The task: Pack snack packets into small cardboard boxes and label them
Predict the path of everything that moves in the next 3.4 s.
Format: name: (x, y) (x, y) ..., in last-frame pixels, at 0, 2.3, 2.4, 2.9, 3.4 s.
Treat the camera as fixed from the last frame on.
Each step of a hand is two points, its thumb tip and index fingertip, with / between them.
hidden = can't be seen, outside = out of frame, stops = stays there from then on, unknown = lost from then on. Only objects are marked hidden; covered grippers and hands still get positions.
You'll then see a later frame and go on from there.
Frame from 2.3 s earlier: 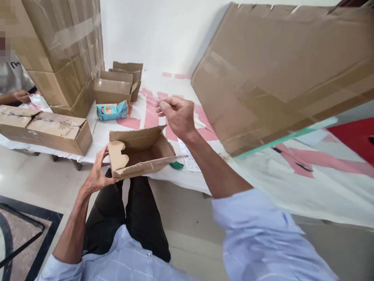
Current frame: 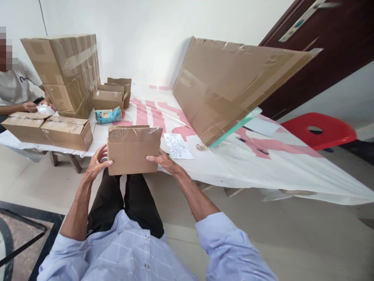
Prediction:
small open cardboard box: (134, 151) (117, 113) (116, 111) (113, 106) (113, 105)
left hand: (111, 162)/(108, 144) (118, 124)/(114, 129) (117, 123)/(112, 128) (115, 121)/(111, 122) (121, 145)/(119, 143)
right hand: (146, 156)/(144, 146) (126, 145)/(128, 134) (126, 146)/(128, 135) (125, 146)/(126, 137) (132, 143)/(129, 139)

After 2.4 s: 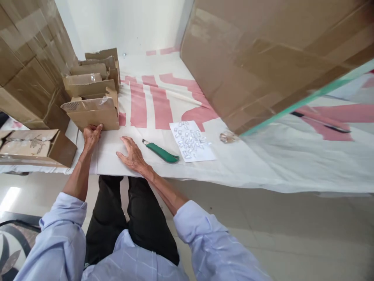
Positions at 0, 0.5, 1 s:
small open cardboard box: (93, 112) (88, 104) (87, 104)
left hand: (102, 123)/(98, 130) (99, 122)/(95, 122) (109, 157)/(107, 152)

